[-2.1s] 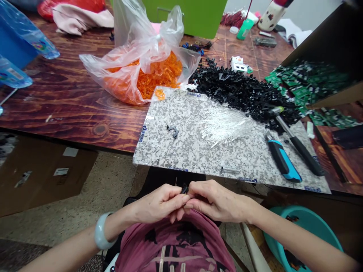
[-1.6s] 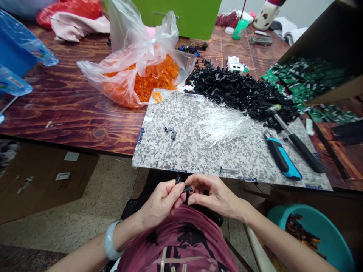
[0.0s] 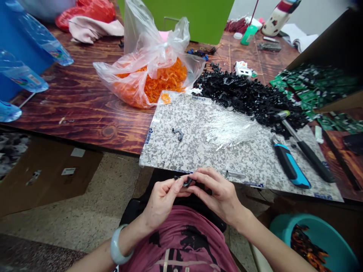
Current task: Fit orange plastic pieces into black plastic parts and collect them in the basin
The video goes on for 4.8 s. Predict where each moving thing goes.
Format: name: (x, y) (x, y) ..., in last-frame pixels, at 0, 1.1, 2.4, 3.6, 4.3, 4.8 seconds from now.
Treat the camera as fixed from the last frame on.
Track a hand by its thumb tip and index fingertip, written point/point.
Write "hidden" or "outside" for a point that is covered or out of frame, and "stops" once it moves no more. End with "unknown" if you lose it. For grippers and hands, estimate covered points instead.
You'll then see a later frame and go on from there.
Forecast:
black plastic part: (185, 181) (187, 174) (184, 178) (182, 175) (184, 178) (189, 177)
left hand: (187, 180)/(193, 181) (186, 175)/(193, 174) (183, 183)/(181, 197) (179, 172)/(186, 180) (182, 185)/(189, 194) (188, 184)/(191, 196)
right hand: (194, 187)/(189, 178) (191, 189)/(186, 190) (192, 185)/(191, 187) (189, 183)/(187, 182) (191, 179)/(184, 180) (197, 179)/(193, 184)

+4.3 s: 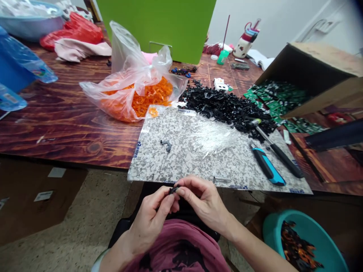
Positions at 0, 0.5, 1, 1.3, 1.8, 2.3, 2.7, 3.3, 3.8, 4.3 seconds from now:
black plastic part: (174, 190) (178, 188) (167, 180) (166, 181) (166, 181) (163, 182) (159, 177) (158, 174) (157, 172) (162, 173)
curved orange plastic piece: (154, 113) (154, 113) (154, 113) (154, 113) (154, 113) (152, 114) (168, 120) (170, 128) (166, 152) hidden
left hand: (173, 196)/(179, 205) (177, 195)/(182, 207) (164, 181)/(168, 192) (163, 181)/(166, 192) (163, 180)/(167, 192) (160, 180)/(163, 195) (155, 177)/(160, 190) (149, 175)/(160, 185) (153, 178)/(163, 183) (159, 178)/(170, 184)
right hand: (179, 190)/(174, 192) (184, 189)/(182, 194) (224, 109)/(222, 110) (219, 114)/(220, 115) (220, 110)/(219, 109) (153, 114)/(152, 115) (169, 118)/(169, 121) (172, 127)/(171, 125) (169, 148)/(171, 151) (175, 174)/(168, 174)

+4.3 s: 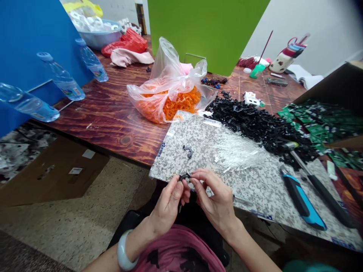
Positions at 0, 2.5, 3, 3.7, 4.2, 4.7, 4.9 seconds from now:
black plastic part: (184, 177) (192, 173) (192, 181) (196, 182) (197, 186) (197, 192) (197, 194)
curved orange plastic piece: hidden hidden (198, 182) (201, 184) (201, 187) (199, 195) (198, 196)
left hand: (181, 181)/(189, 190) (197, 179)/(193, 186) (192, 186)/(195, 194) (196, 190)/(197, 199) (195, 193)/(196, 203) (194, 201)/(195, 212) (193, 201)/(194, 213)
right hand: (197, 180)/(191, 179) (196, 196)/(189, 193) (206, 185)/(203, 183) (208, 188)/(204, 185) (204, 193)/(201, 186) (202, 197)/(197, 195) (202, 199)/(196, 198)

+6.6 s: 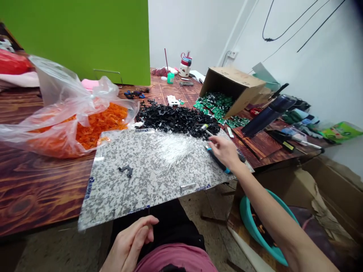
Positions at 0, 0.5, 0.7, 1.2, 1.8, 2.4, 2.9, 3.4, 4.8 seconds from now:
black plastic part: hidden hidden (191, 140) (142, 187) (130, 194) (126, 196) (129, 194) (129, 198) (133, 212)
thin white plastic pin: hidden hidden hidden hidden hidden hidden (127, 201) (126, 204) (136, 210)
left hand: (147, 226)/(158, 225) (134, 224)/(145, 225) (141, 213)/(153, 215) (140, 204)/(152, 203) (124, 199)/(132, 196) (123, 203)/(132, 205) (128, 202)/(140, 208) (126, 207)/(138, 215) (129, 217)/(129, 238)
right hand: (209, 143)/(209, 141) (203, 129)/(202, 132) (195, 135)/(195, 143) (145, 196)/(140, 193) (165, 176)/(163, 176) (172, 161)/(174, 161) (136, 205)/(126, 204) (135, 209)/(127, 212) (142, 211)/(137, 214)

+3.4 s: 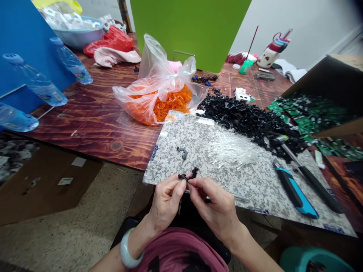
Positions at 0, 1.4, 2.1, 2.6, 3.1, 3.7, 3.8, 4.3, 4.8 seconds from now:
black plastic part: (189, 175) (188, 189) (189, 201) (189, 199) (188, 197) (187, 183) (185, 182) (189, 186) (193, 207)
thin white plastic pin: (188, 181) (192, 190) hidden hidden hidden hidden hidden hidden hidden
left hand: (185, 182)/(191, 195) (185, 192)/(181, 209) (185, 199)/(186, 214) (183, 195)/(185, 210) (185, 198)/(184, 214) (190, 194)/(196, 186) (188, 191)/(195, 187) (187, 191)/(190, 198) (189, 212)/(191, 231)
right hand: (194, 188)/(188, 188) (196, 193)/(192, 194) (196, 211)/(202, 207) (195, 208)/(199, 202) (194, 204)/(196, 207) (194, 192)/(187, 191) (193, 193)/(184, 192) (196, 189)/(191, 188) (201, 210)/(198, 217)

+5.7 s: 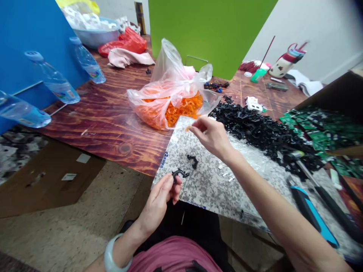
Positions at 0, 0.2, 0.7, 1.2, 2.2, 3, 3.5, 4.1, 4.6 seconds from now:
black plastic part: (180, 174) (180, 176) (187, 188) (193, 189) (197, 195) (200, 201) (203, 211) (204, 216) (207, 219)
curved orange plastic piece: (188, 128) (194, 144) (211, 185) (208, 199) (199, 198) (200, 206) (201, 215) (202, 220) (205, 223)
left hand: (175, 177)/(182, 183) (177, 180)/(182, 186) (186, 192)/(189, 197) (186, 193)/(193, 201) (196, 204)/(199, 212) (194, 210)/(200, 215) (198, 218)/(204, 224) (202, 222)/(205, 227) (206, 228)/(207, 235)
right hand: (191, 127)/(193, 131) (208, 175)/(210, 175) (217, 181)/(212, 179) (216, 198)/(215, 195) (208, 203)/(207, 199) (207, 210)/(204, 198) (209, 217)/(204, 215) (209, 221)/(205, 221) (212, 224)/(208, 225)

